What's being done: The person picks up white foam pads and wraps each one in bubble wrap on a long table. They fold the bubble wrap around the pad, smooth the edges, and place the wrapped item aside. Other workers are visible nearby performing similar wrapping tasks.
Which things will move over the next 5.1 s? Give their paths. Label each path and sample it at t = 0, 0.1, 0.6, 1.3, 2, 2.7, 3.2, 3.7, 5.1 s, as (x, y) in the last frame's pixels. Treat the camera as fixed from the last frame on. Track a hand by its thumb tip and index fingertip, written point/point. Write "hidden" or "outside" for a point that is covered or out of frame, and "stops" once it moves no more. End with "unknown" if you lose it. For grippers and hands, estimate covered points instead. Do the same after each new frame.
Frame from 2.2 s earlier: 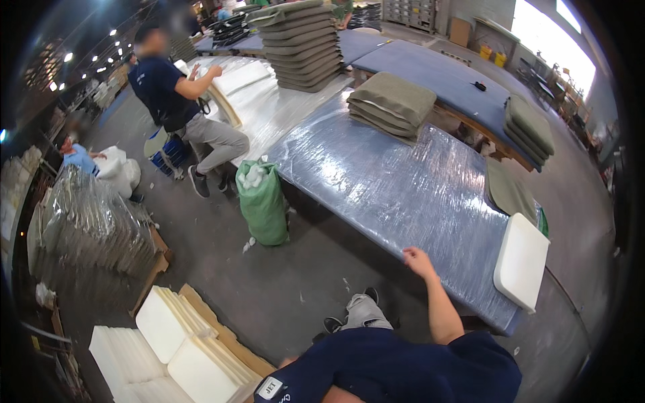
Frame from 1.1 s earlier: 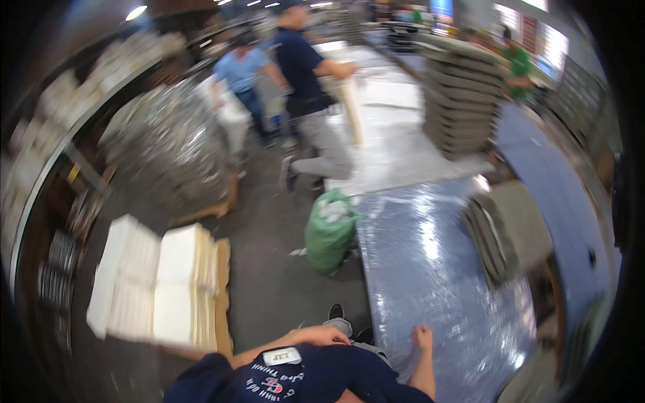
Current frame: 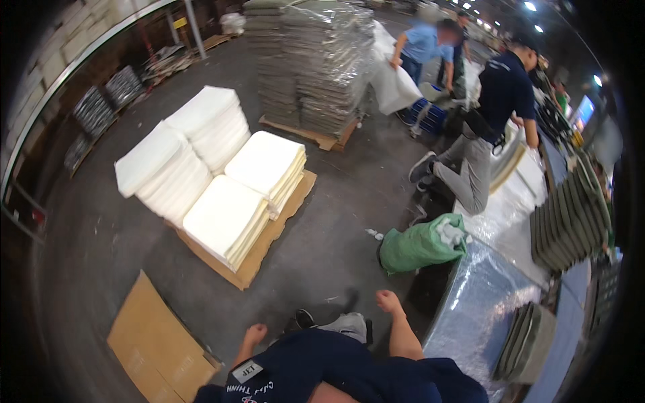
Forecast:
white foam pad: (146, 159) (146, 159) (146, 159) (146, 159) (146, 159) (146, 159) (146, 159) (135, 143) hidden
left hand: (266, 326)/(266, 328) (254, 340)/(252, 341) (253, 285)/(255, 284) (245, 222)/(248, 222) (190, 174)/(191, 170) (152, 167)/(157, 179) (153, 165)/(157, 169) (151, 184)/(156, 189) (268, 205)/(265, 196)
right hand: (378, 293)/(376, 295) (347, 282)/(346, 281) (353, 285)/(354, 290) (313, 272)/(316, 274) (283, 275)/(288, 277) (284, 300)/(284, 303) (297, 277)/(300, 279) (293, 278)/(297, 280) (339, 333)/(339, 331)

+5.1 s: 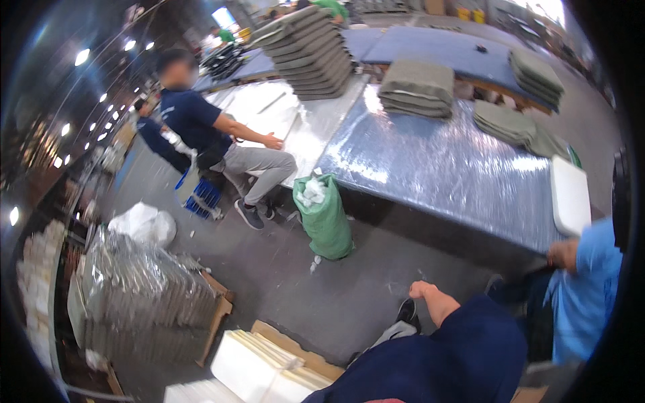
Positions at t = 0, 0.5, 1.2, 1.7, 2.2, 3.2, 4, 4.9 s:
white foam pad: hidden (352, 257) (449, 121) (430, 106) (443, 118) (453, 134) (454, 115) (461, 135)
left hand: (283, 375)/(274, 377) (321, 292)/(328, 284) (447, 122)/(438, 111) (429, 124)/(421, 113) (421, 141)/(416, 139) (407, 159)/(413, 165) (417, 132)/(416, 132) (419, 162)/(416, 159)
right hand: (412, 293)/(411, 293) (424, 236)/(417, 234) (502, 233)/(501, 234) (496, 156)/(494, 157) (456, 106)/(457, 105) (471, 118)/(472, 121) (483, 112)/(483, 121) (499, 142)/(501, 157)

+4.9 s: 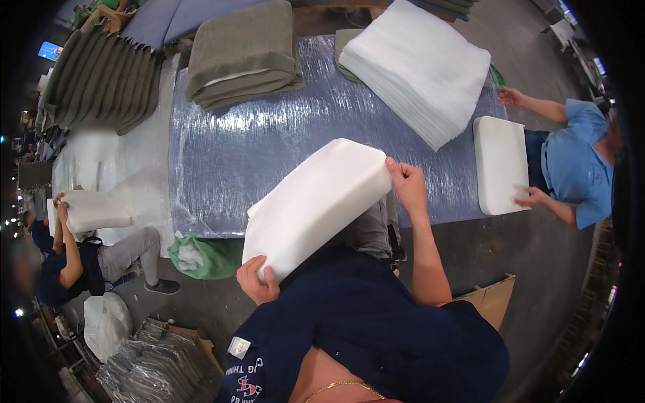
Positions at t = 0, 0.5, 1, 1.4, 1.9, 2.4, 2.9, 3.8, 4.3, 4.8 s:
white foam pad: (316, 207) (316, 205) (312, 204) (277, 170) (269, 181) (283, 199) (277, 197) (278, 181) (287, 195) (297, 200)
left hand: (268, 266)/(263, 259) (270, 265)/(265, 257) (269, 263)/(264, 255) (234, 215)/(220, 205) (272, 197)/(248, 172) (293, 215)/(274, 192) (287, 208)/(263, 182) (254, 231)/(226, 210) (206, 236)/(209, 226) (218, 249)/(224, 236)
right hand: (388, 161)/(395, 181) (376, 170)/(390, 186) (381, 172)/(389, 181) (301, 191)/(285, 149) (290, 180)/(268, 156) (306, 203)/(288, 178) (304, 192)/(279, 174) (328, 162)/(319, 132) (332, 110)/(333, 110) (358, 111)/(354, 111)

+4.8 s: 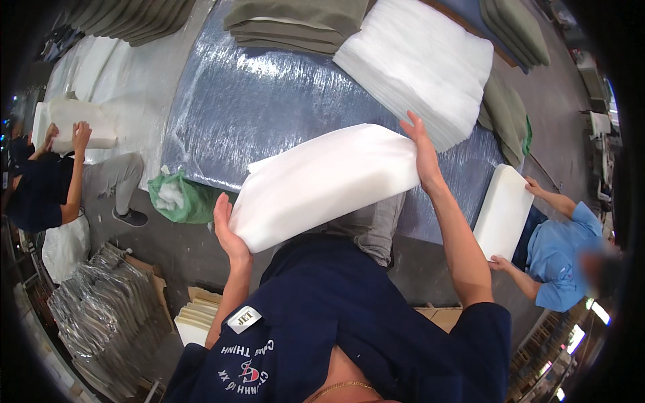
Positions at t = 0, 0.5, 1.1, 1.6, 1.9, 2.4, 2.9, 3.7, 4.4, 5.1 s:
white foam pad: (324, 183) (323, 180) (315, 196) (316, 178) (315, 165) (313, 170) (323, 169) (321, 163) (280, 192) (289, 137)
left hand: (216, 210)/(223, 194) (235, 214)/(246, 210) (256, 235)/(270, 232) (235, 206)/(254, 205) (226, 210)/(256, 207) (257, 211)/(229, 195) (260, 216)/(250, 195) (262, 206)/(249, 185) (211, 215)/(188, 194) (293, 212)/(284, 188)
right hand: (422, 120)/(410, 113) (413, 119)/(394, 120) (423, 173)/(404, 186) (421, 141)/(407, 159) (422, 127)/(405, 141) (414, 141)/(405, 149) (418, 142)/(403, 155) (389, 166)/(414, 118) (364, 171)/(379, 143) (376, 192)/(381, 178)

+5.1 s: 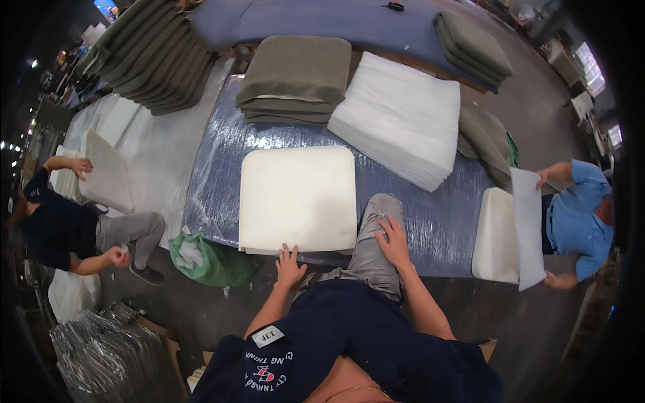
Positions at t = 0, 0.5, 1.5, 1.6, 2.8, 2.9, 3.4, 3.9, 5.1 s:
thin white wrapping sheet: (399, 114) (399, 114) (384, 118) (385, 118) (403, 121) (403, 129) (403, 131) (395, 135) (393, 134)
left hand: (306, 266)/(296, 245) (309, 247)/(298, 233) (296, 214)/(284, 203) (296, 214)/(284, 203) (298, 214)/(291, 207) (307, 216)/(304, 210) (332, 251)/(332, 249) (261, 240)/(255, 242) (263, 252)/(266, 256)
right hand: (377, 233)/(381, 221) (387, 222)/(385, 219) (404, 160)/(406, 158) (402, 157)/(405, 154) (412, 179)/(414, 178) (400, 190)/(402, 188) (419, 205)/(420, 203) (408, 211)/(410, 209) (406, 202)/(410, 200)

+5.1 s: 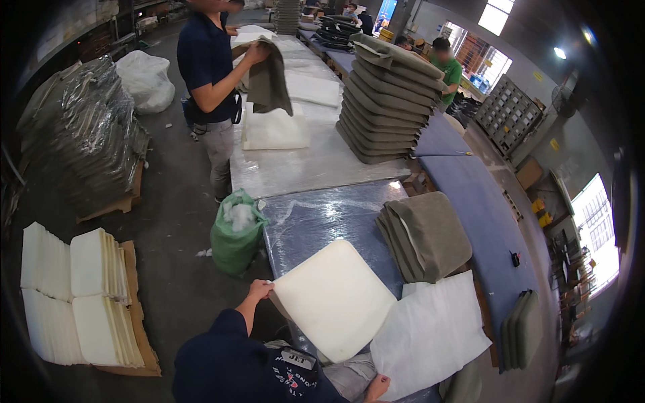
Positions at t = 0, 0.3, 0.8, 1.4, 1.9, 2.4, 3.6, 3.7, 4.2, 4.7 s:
white foam pad: (334, 299) (335, 298) (335, 299) (338, 300) (344, 311) (330, 295) (338, 305) stops
thin white wrapping sheet: (429, 334) (431, 337) (431, 336) (432, 336) (433, 352) (420, 330) (438, 317) (443, 316) (393, 310) (386, 287)
left hand: (276, 285)/(273, 289) (274, 285)/(270, 288) (274, 287)/(272, 289) (272, 285)/(270, 287) (268, 282)/(264, 285) (265, 278)/(258, 281) (402, 307)/(406, 304) (408, 274)/(405, 263) (354, 256)/(353, 259) (353, 221)/(363, 217)
right hand: (383, 375)/(384, 378) (381, 376)/(381, 378) (381, 373)/(382, 375) (381, 372)/(376, 374) (364, 387)/(357, 388) (367, 389)/(361, 393) (467, 314)/(477, 308) (481, 291)/(491, 285) (428, 353)/(435, 340) (428, 333)/(435, 330)

